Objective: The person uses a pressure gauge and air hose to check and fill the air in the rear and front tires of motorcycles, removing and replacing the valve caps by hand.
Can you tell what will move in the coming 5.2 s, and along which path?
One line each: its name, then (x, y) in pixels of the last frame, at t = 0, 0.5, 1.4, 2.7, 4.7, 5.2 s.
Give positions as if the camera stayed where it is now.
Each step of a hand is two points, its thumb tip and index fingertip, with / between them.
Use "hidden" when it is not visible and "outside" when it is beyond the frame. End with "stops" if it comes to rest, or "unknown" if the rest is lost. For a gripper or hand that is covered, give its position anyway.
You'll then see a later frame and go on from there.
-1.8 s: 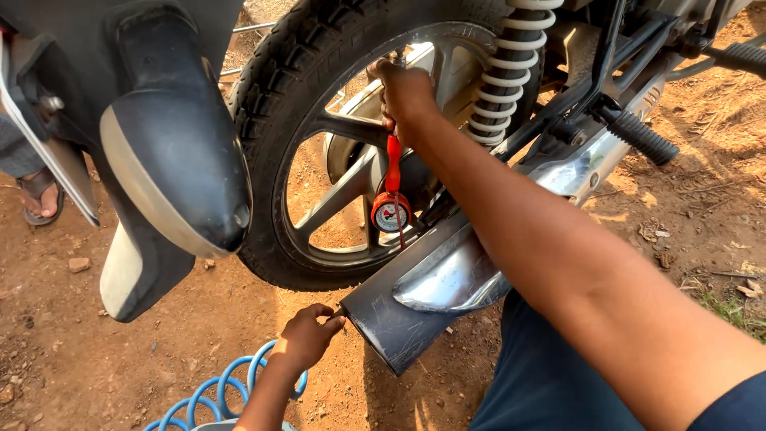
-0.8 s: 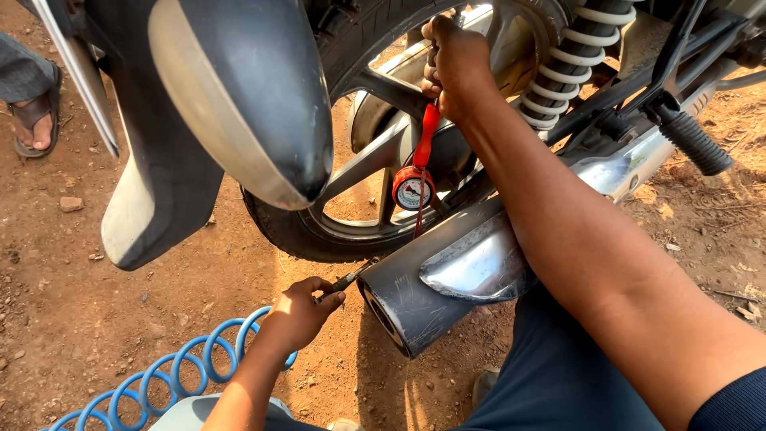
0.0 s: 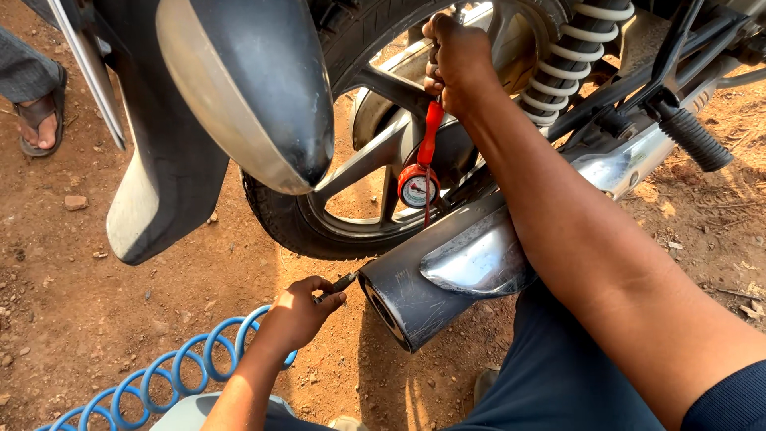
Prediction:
red tire pressure gauge: (427, 146) (426, 147) (418, 159) (323, 272) (335, 349) (554, 270)
blue coiled air hose with metal nozzle: (191, 365) (190, 366) (179, 373) (202, 347) (115, 409) (480, 360)
left hand: (345, 297)/(331, 299) (344, 295)/(330, 298) (346, 285)/(334, 280) (333, 305)/(326, 297) (337, 386)/(325, 390) unknown
right hand: (428, 29)/(440, 39) (429, 28)/(438, 39) (400, 66)/(399, 81) (461, 22)/(454, 15) (467, 54)/(452, 62) outside

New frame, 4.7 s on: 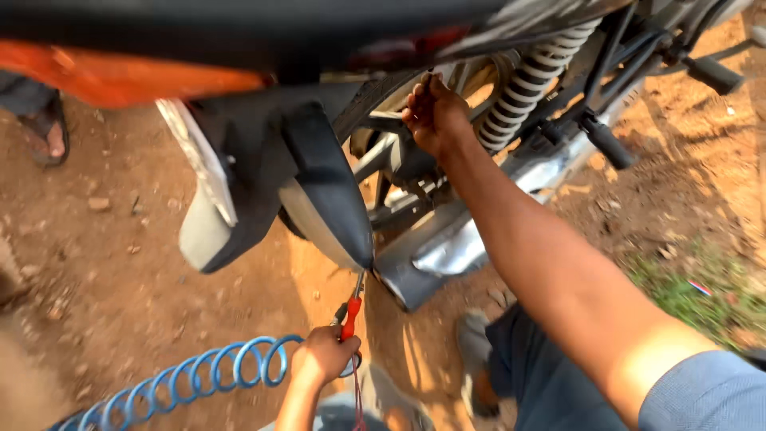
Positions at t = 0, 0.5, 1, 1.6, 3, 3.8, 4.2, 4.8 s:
red tire pressure gauge: (351, 316) (502, 258) outside outside outside outside outside outside
blue coiled air hose with metal nozzle: (203, 371) (452, 322) outside outside outside outside outside outside
right hand: (440, 80)/(428, 89) outside outside outside outside outside outside outside

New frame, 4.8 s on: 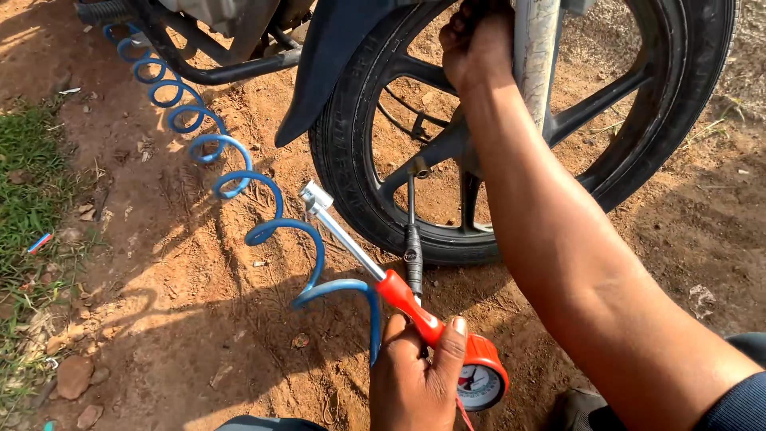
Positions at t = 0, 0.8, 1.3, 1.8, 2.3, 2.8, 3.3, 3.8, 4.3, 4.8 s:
red tire pressure gauge: (413, 309) (408, 309) (410, 308) (417, 304) (415, 300) (389, 273) (472, 119) (476, 108) (477, 127) (469, 132)
blue coiled air hose with metal nozzle: (249, 192) (234, 194) (231, 196) (241, 225) (240, 225) (240, 224) (234, 217) (226, 212) (223, 209) (229, 214)
left hand: (457, 324)/(442, 337) (448, 325)/(432, 342) (448, 323)/(434, 341) (452, 327)/(438, 336) (450, 322)/(437, 335) (436, 293)/(414, 298) (416, 291)/(405, 290) (405, 292)/(401, 297) (401, 292)/(400, 295) (413, 290)/(408, 293)
right hand: outside/(479, 1) outside outside outside outside (384, 282)/(391, 273) (458, 108)/(464, 117) (463, 98)/(478, 103) (469, 82)/(485, 88) (474, 58)/(478, 77)

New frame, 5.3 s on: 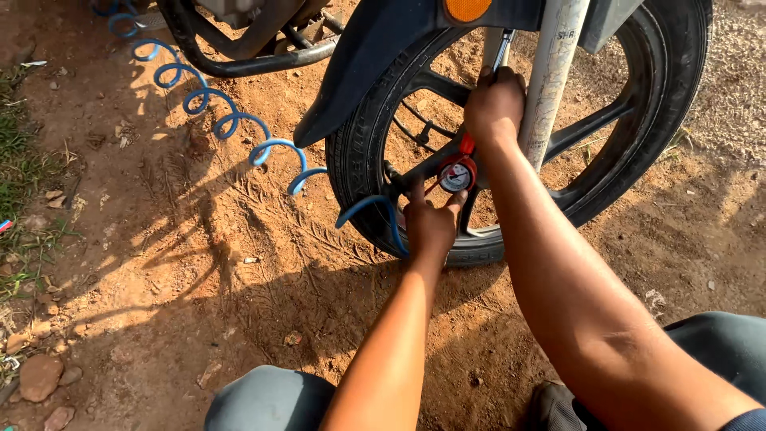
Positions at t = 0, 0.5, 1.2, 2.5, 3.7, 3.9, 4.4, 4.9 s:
red tire pressure gauge: (467, 146) (480, 129) (483, 125) (494, 152) (494, 151) (498, 148) (505, 152) (509, 153)
blue coiled air hose with metal nozzle: (269, 150) (268, 141) (273, 138) (286, 151) (285, 129) (279, 122) stops
left hand: (465, 199)/(417, 178) (481, 190)/(446, 175) (480, 192)/(449, 175) (426, 229)/(408, 217) (491, 198)/(467, 170) (475, 198)/(464, 188) (472, 193)/(465, 179) (470, 192)/(464, 177)
right hand: (490, 66)/(489, 78) (566, 82)/(551, 82) (526, 26)/(518, 43) (515, 52)/(505, 59) (510, 48)/(510, 54) (515, 41)/(512, 48) (513, 40)/(508, 60) (522, 31)/(524, 60)

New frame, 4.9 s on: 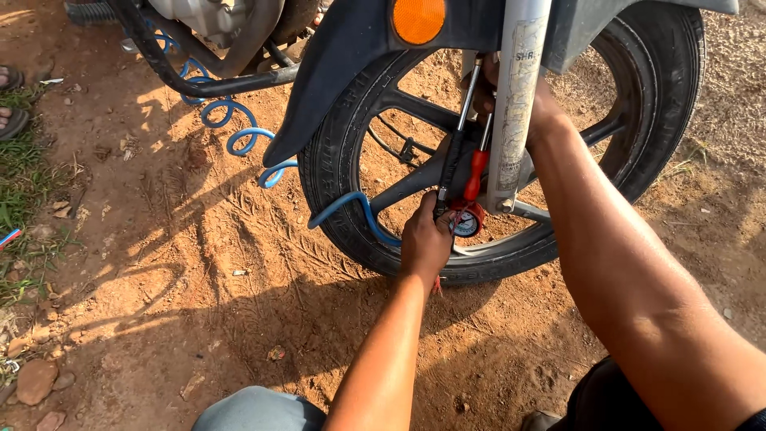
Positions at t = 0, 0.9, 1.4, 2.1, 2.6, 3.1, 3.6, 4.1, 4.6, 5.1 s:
red tire pressure gauge: (476, 175) (475, 171) (480, 170) (481, 172) (480, 172) (480, 169) (473, 163) (472, 151) stops
left hand: (446, 213)/(440, 197) (450, 206)/(446, 208) (454, 205)/(453, 207) (455, 204)/(454, 205) (454, 205)/(453, 207) (452, 228)/(440, 229) (472, 221)/(460, 209) stops
right hand: (483, 51)/(489, 80) (487, 47)/(468, 80) (488, 46)/(475, 77) (488, 48)/(471, 80) (487, 47)/(471, 81) (498, 37)/(485, 65) (491, 38)/(480, 61) (492, 51)/(477, 69) (485, 51)/(474, 70) (492, 48)/(482, 59)

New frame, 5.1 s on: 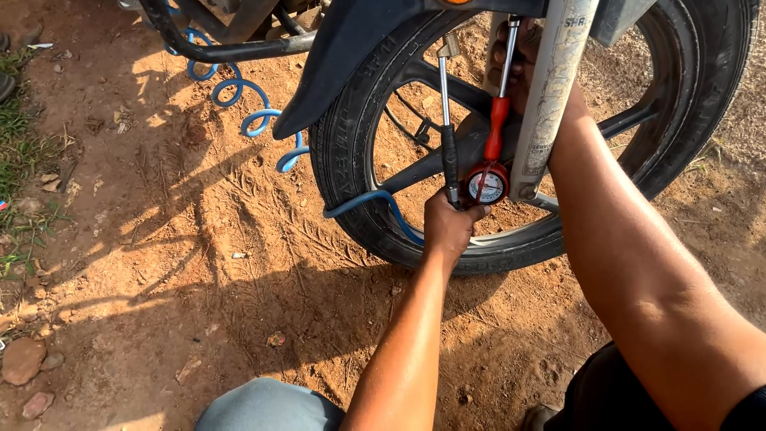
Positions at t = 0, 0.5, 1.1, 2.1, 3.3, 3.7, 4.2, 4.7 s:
red tire pressure gauge: (496, 129) (498, 129) (497, 129) (353, 290) (338, 292) (337, 299) (337, 301) (337, 308)
blue coiled air hose with metal nozzle: (260, 122) (257, 126) (258, 123) (172, 195) (161, 194) (150, 195) (157, 192) (158, 196)
left hand: (489, 208)/(477, 202) (505, 205)/(479, 189) (515, 201)/(472, 183) (324, 344)/(307, 311) (312, 345)/(289, 323) (310, 353)/(284, 328) (314, 352)/(288, 326) (315, 359)/(287, 333)
right hand: (527, 20)/(513, 33) (522, 25)/(512, 36) (521, 25)/(512, 34) (515, 34)/(518, 23) (521, 12)/(505, 14) (545, 0)/(503, 18) outside/(510, 18) (511, 14)/(506, 21)

